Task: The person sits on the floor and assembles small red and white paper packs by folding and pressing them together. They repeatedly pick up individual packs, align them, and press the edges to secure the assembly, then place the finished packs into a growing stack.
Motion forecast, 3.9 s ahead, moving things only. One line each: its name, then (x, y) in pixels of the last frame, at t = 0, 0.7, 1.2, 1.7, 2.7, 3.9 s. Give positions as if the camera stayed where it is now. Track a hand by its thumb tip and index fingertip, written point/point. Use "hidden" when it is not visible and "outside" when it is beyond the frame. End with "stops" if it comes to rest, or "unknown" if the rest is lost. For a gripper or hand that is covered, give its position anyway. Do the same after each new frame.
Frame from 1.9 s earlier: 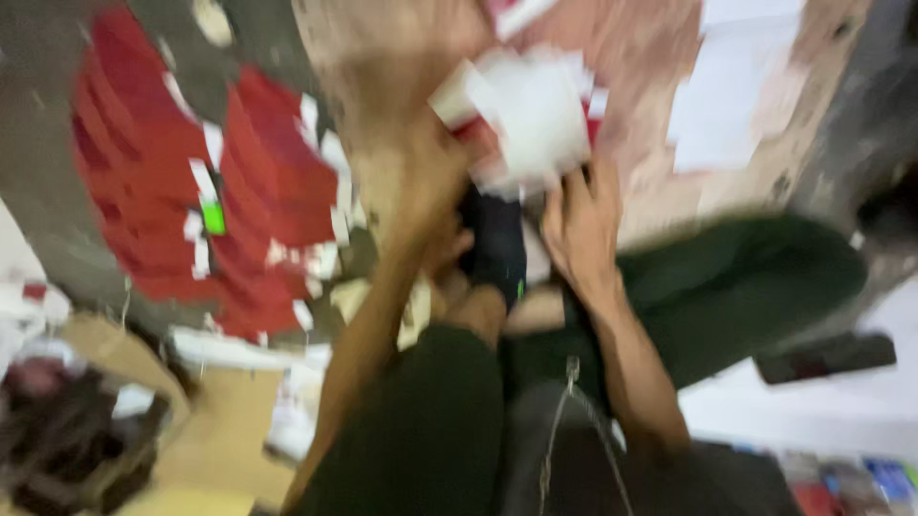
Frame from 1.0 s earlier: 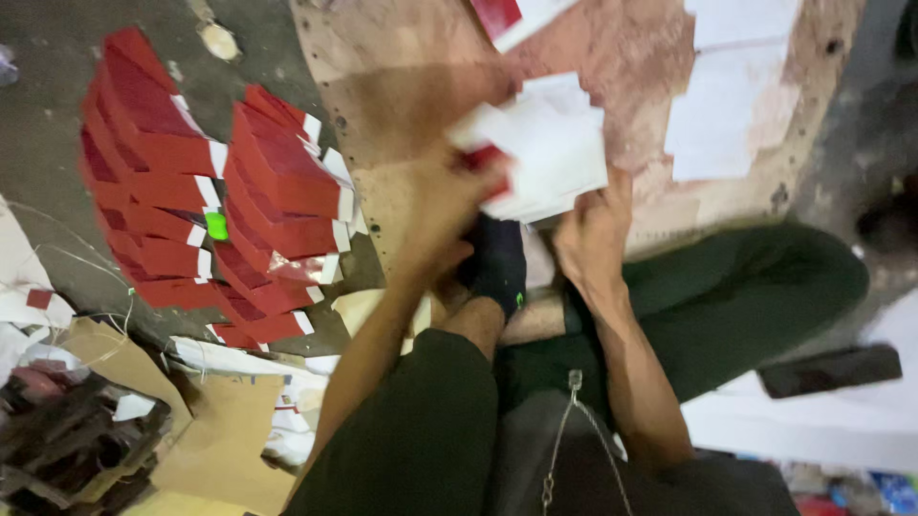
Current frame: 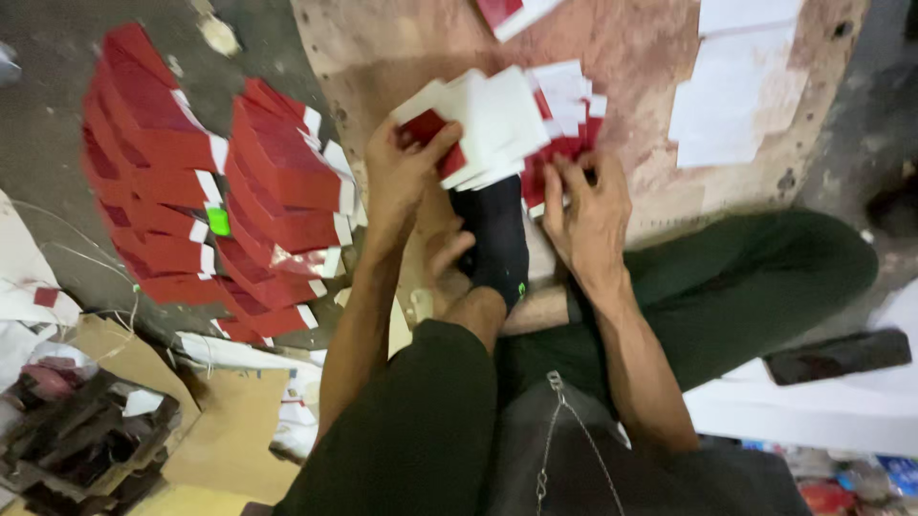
bunch of red and white paper packs: (473, 126) (540, 144) (505, 120) (547, 144) (536, 152) hidden
bunch of red and white paper packs: (514, 14) (514, 14) (514, 14) (514, 14) outside (557, 180)
left hand: (465, 138)/(446, 125) (522, 143)/(502, 137) (511, 137)/(497, 120) (540, 152)/(515, 117) (520, 29)/outside (516, 171)/(517, 135)
right hand: (549, 177)/(557, 160) (574, 172)/(587, 143) (560, 179)/(567, 159) (565, 184)/(568, 165) outside (563, 173)/(575, 152)

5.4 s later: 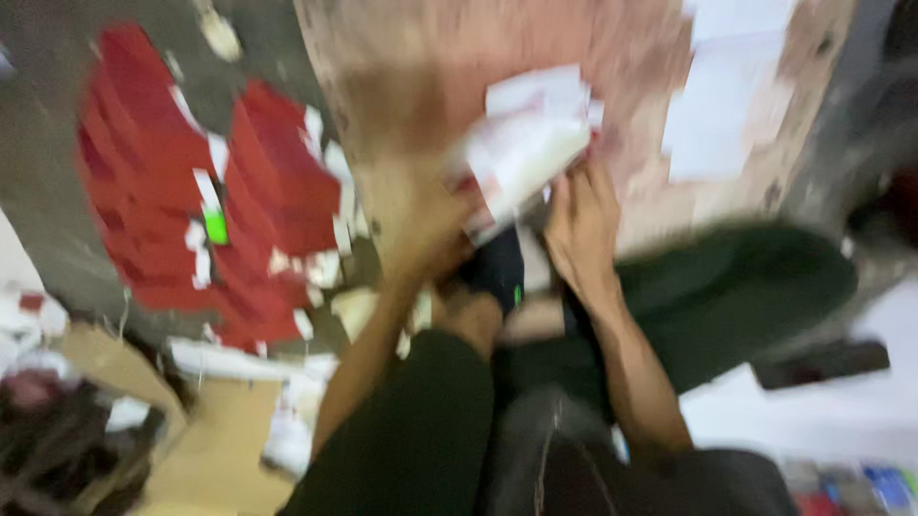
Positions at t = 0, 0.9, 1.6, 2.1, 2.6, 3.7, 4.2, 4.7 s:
bunch of red and white paper packs: (522, 165) (493, 128) (501, 136) (500, 139) (511, 143) (523, 167) (518, 163) (515, 169)
left hand: (488, 175)/(480, 158) (472, 171)/(468, 157) (480, 172)/(471, 159) (479, 182)/(475, 168) (483, 200)/(471, 185) (505, 161)/(488, 136) (510, 155)/(484, 122) (500, 160)/(478, 130)
right hand: (563, 191)/(561, 181) (539, 198)/(554, 174) (544, 223)/(557, 195) (543, 216)/(559, 198) (544, 214)/(558, 187) (543, 175)/(576, 133) (538, 177)/(566, 133) (535, 187)/(561, 141)

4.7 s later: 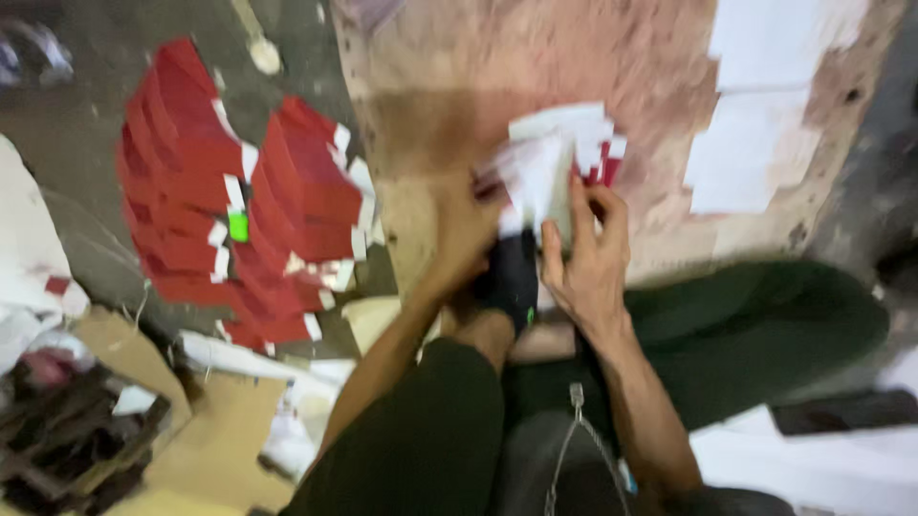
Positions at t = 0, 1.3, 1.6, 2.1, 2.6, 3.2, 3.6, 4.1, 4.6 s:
bunch of red and white paper packs: (525, 181) (469, 176) (463, 168) (538, 193) (531, 198) (533, 178) (508, 177) (509, 179) (485, 160)
single red and white paper pack: hidden (435, 74) (527, 210) hidden hidden hidden hidden hidden hidden
left hand: (511, 172)/(490, 141) (464, 173)/(441, 163) (436, 166)/(427, 162) (503, 177)/(481, 154) (511, 181)/(495, 161) (521, 166)/(501, 136) (510, 182)/(488, 143) (493, 192)/(486, 171) (472, 159)/(463, 142)
right hand: (545, 200)/(572, 156) (458, 76)/(468, 15) (556, 190)/(566, 166) (560, 219)/(567, 192) (564, 218)/(577, 188) (558, 209)/(571, 174) (552, 229)/(563, 202) (544, 231)/(564, 197) (544, 218)/(560, 195)

